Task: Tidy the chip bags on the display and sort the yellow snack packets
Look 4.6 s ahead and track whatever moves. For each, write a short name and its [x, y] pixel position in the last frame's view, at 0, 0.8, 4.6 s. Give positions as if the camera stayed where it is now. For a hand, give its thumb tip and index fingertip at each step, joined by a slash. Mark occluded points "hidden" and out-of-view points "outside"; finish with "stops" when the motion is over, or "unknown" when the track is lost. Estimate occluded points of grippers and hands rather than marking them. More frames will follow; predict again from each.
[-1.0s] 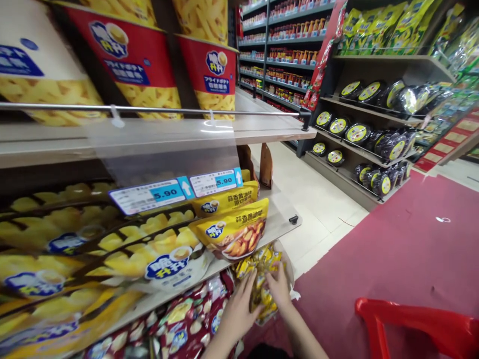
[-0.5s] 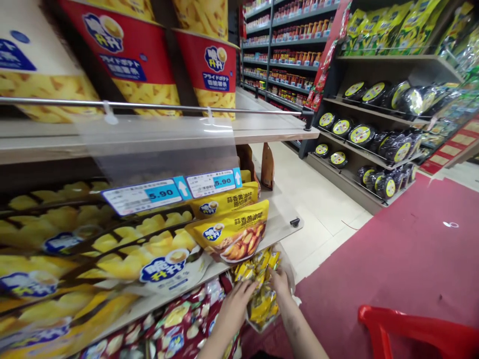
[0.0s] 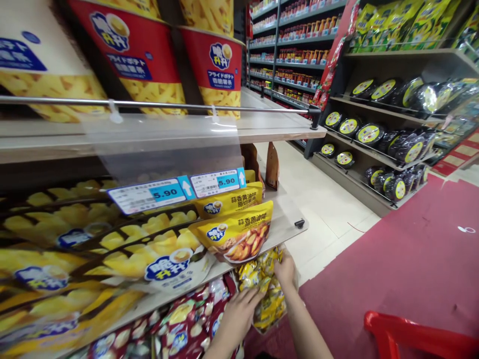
left hand: [245, 309]/[263, 295] [265, 298]/[286, 284] [275, 268]/[272, 264]
right hand: [276, 259]/[276, 258] [301, 296]/[304, 284] unknown

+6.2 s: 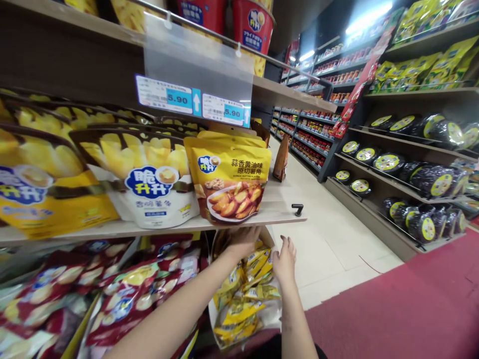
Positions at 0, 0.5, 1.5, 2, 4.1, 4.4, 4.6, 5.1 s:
small yellow snack packet: hidden hidden [259, 247] [267, 245] [277, 248] [288, 240] [287, 240] [283, 239]
small yellow snack packet: hidden hidden hidden hidden hidden [258, 237] [260, 247] [254, 243]
left hand: [253, 240]/[261, 230] [247, 239]/[254, 236] [253, 243]/[253, 237] [255, 239]/[261, 238] [258, 242]/[263, 241] unknown
right hand: [279, 253]/[281, 237] [275, 248]/[273, 238] [264, 248]/[266, 247] [272, 255]/[270, 251] [281, 248]/[291, 242] [292, 241]/[295, 242] [291, 241]/[294, 242] [288, 241]/[289, 241]

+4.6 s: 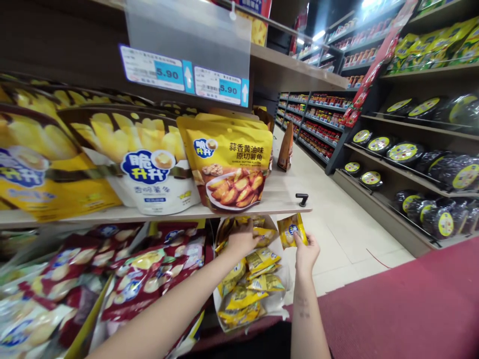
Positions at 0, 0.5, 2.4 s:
small yellow snack packet: [291, 230] [288, 230] [258, 262]
left hand: [257, 237]/[255, 231] [248, 232]/[253, 229] unknown
right hand: [296, 231]/[299, 233] [292, 231]/[294, 232] [261, 270]/[268, 258]

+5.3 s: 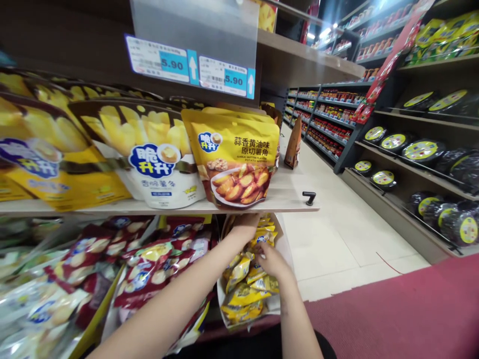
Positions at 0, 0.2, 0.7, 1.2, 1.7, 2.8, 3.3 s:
small yellow snack packet: hidden hidden [264, 260] [268, 253] [267, 261] [265, 251] [277, 242]
left hand: [256, 220]/[262, 217] [244, 261]/[257, 248] [255, 288]/[265, 278] [253, 268]/[259, 261] [252, 271]/[257, 249] [259, 275]/[262, 261] [261, 267]/[255, 255]
right hand: [257, 258]/[252, 250] [267, 255]/[258, 251] [277, 257]/[265, 256] [273, 249]/[281, 236] [288, 256]/[274, 257] [278, 241]/[276, 241] [287, 241]/[295, 243]

